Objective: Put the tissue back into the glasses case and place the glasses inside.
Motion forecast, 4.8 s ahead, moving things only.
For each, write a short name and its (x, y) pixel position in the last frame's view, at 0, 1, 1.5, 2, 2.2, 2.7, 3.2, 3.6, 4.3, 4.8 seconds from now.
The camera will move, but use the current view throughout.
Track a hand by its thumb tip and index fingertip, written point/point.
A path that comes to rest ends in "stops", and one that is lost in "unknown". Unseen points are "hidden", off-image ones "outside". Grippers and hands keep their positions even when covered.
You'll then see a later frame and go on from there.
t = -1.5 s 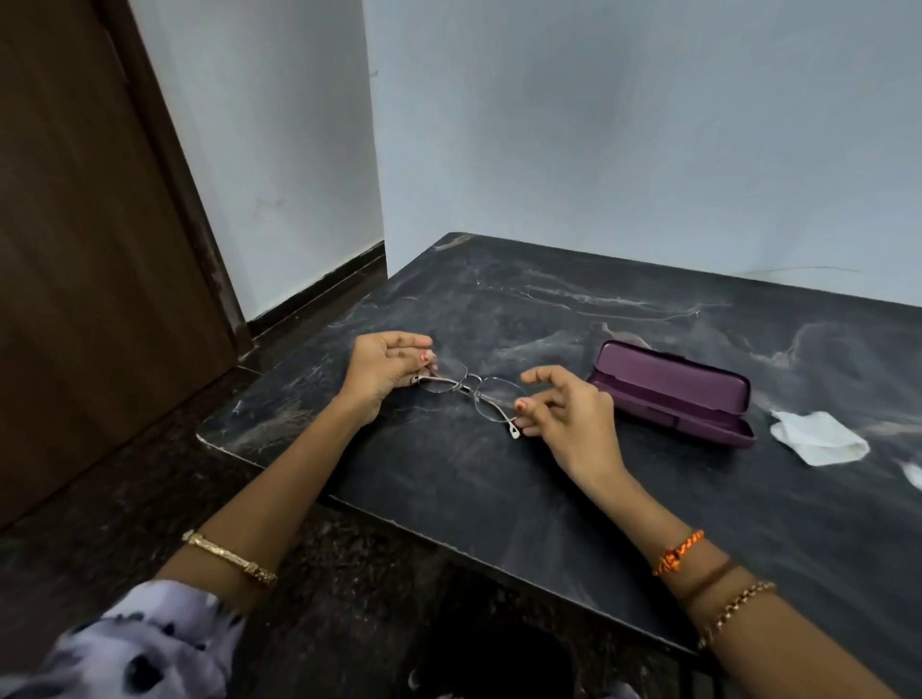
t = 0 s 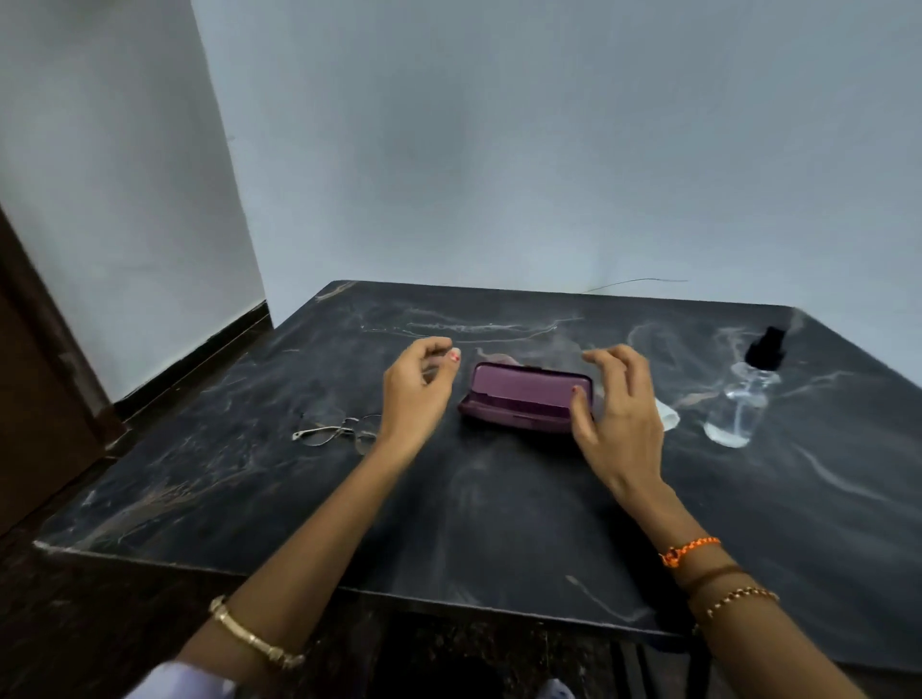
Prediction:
purple glasses case: (526, 398) (539, 422) (546, 420) (546, 418) (546, 418) (545, 417) (535, 416) stops
white tissue: (667, 417) (667, 417) (667, 417) (640, 413) (636, 411) (631, 367) (506, 356) (517, 354) (530, 387) (539, 422)
left hand: (454, 350)/(452, 341) (505, 416)/(496, 379) (508, 403)/(499, 377) (510, 393)/(505, 371) (518, 400)/(513, 379) (523, 388)/(518, 375) (515, 368)/(525, 369) (516, 372)/(520, 376) (475, 383)/(481, 356) (489, 410)/(495, 403)
right hand: (581, 386)/(585, 352) (595, 435)/(596, 394) (635, 408)/(641, 386) (660, 429)/(662, 398) (651, 418)/(655, 407) (650, 376)/(642, 377) (531, 362)/(527, 363) (519, 374)/(521, 340) (586, 379)/(568, 369) (573, 415)/(580, 404)

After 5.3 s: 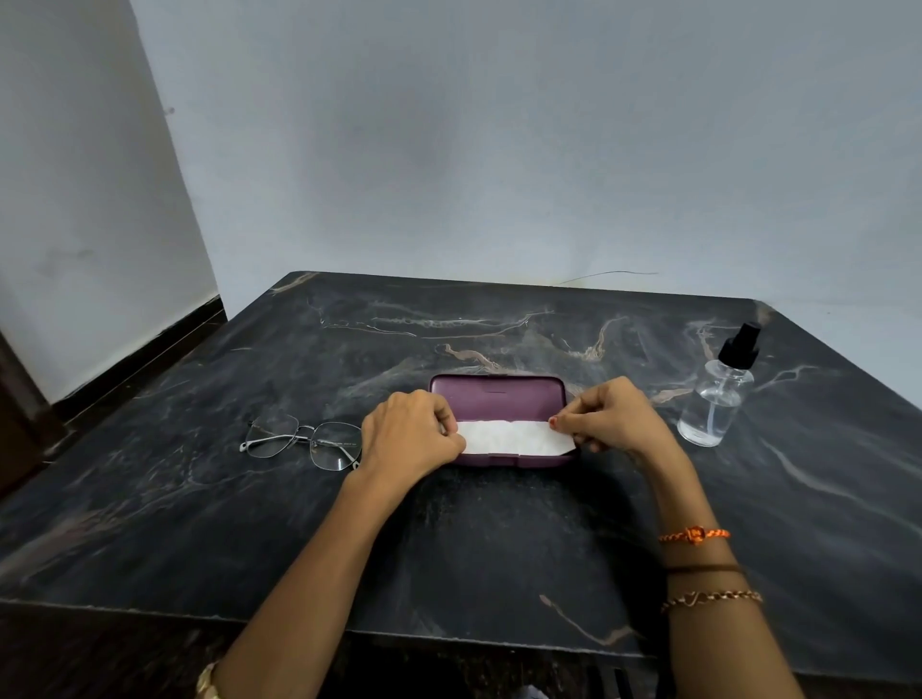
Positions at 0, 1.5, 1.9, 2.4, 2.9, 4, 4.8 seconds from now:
wire-frame eyeglasses: (305, 440) (305, 440) (305, 440) (305, 440) (305, 440) (308, 442) (339, 398)
left hand: (455, 434)/(459, 431) (465, 443)/(444, 417) (456, 423)/(434, 392) (451, 423)/(435, 394) (438, 378)/(434, 376) (242, 434)/(256, 419) (263, 385)/(276, 382)
right hand: (549, 422)/(558, 430) (566, 434)/(564, 408) (552, 431)/(562, 413) (553, 440)/(570, 388) (546, 375)/(578, 339) (383, 441)/(396, 449) (416, 393)/(414, 395)

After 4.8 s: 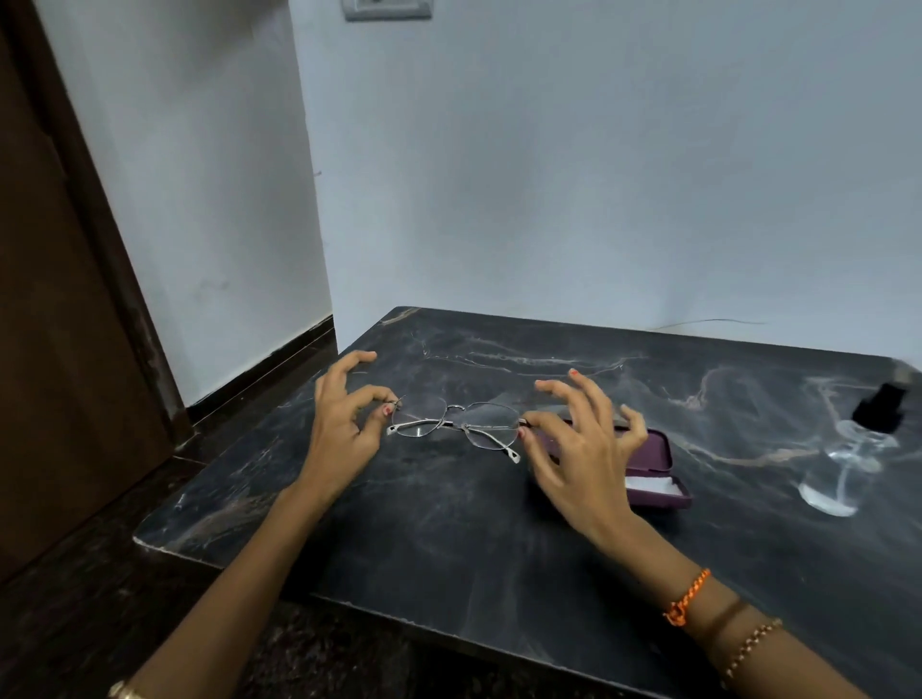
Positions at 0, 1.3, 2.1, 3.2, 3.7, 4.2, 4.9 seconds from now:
wire-frame eyeglasses: (455, 422) (606, 472) (604, 478) (599, 472) hidden hidden hidden
purple glasses case: (640, 468) (640, 468) (616, 460) (609, 457) (609, 468) (599, 469) (596, 470)
left hand: (391, 405)/(401, 403) (543, 454)/(545, 455) (570, 494)/(549, 418) (568, 490)/(541, 390) (566, 480)/(551, 398) (569, 493)/(570, 438) (567, 492)/(561, 447)
right hand: (526, 424)/(522, 426) (670, 478)/(664, 468) (664, 482)/(658, 474) (633, 513)/(655, 401) (632, 504)/(620, 449) (626, 501)/(603, 441) (623, 493)/(606, 459)

